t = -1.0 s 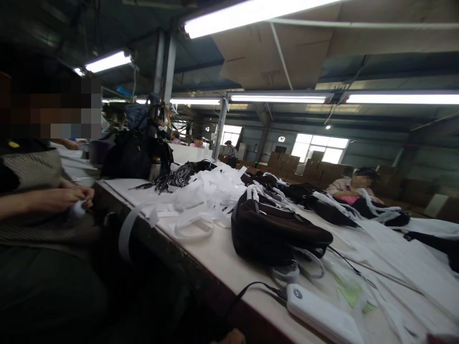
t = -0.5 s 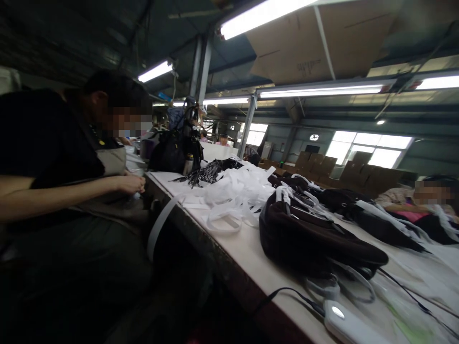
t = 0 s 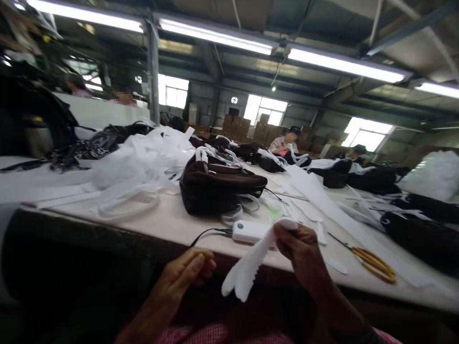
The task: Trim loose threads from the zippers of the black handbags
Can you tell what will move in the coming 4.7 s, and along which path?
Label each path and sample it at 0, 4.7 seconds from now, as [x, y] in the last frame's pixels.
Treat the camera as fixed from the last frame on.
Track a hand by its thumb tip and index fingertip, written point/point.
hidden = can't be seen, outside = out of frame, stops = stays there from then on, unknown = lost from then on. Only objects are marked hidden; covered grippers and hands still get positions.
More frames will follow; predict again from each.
left hand: [211, 259]/[218, 270] [183, 214]/[187, 217]
right hand: [278, 224]/[281, 234] [279, 205]/[280, 204]

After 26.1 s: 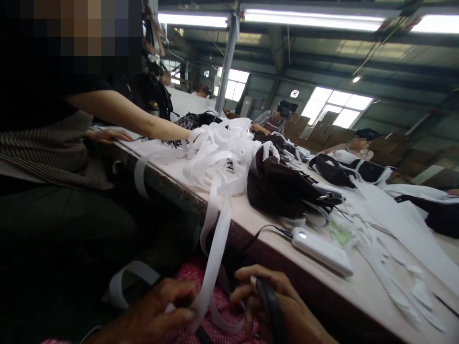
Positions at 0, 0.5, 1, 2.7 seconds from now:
long white fabric strip: [214, 263] [208, 294] hidden [211, 304]
narrow black strap: [271, 304] [238, 296] [233, 279] hidden
right hand: [255, 280]/[242, 274] [215, 263]/[214, 275] [216, 250]/[218, 263] unknown

